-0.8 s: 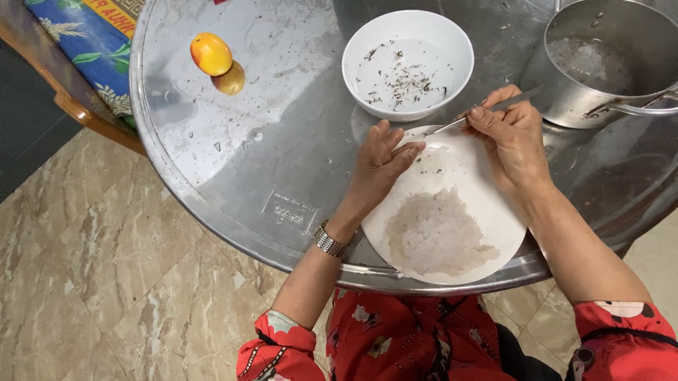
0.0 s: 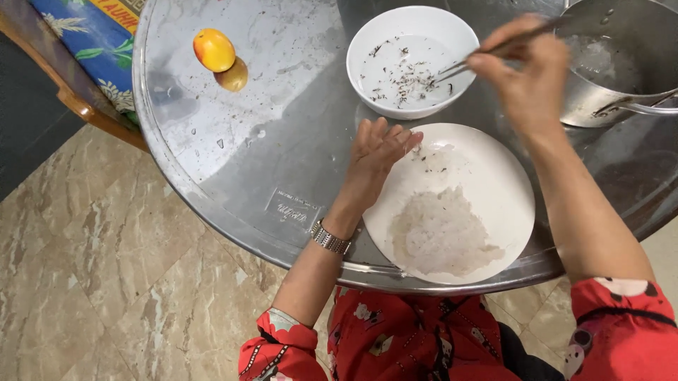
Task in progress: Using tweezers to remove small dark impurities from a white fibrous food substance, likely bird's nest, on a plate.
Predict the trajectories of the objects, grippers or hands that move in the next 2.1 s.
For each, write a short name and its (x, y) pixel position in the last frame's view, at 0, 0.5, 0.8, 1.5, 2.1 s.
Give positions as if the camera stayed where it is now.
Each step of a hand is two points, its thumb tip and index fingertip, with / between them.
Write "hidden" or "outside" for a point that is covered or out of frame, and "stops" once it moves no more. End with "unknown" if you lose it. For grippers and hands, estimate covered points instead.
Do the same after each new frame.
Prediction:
metal tweezers: (496, 51) (485, 117) (487, 115) (490, 136) (482, 131)
left hand: (401, 138)/(366, 142) (400, 150)/(366, 131) (408, 152)/(370, 130) (416, 152)/(377, 128) (416, 145)/(395, 144)
right hand: (466, 57)/(482, 46) (458, 130)/(487, 145) (461, 123)/(479, 113) (468, 154)/(479, 140) (455, 147)/(463, 141)

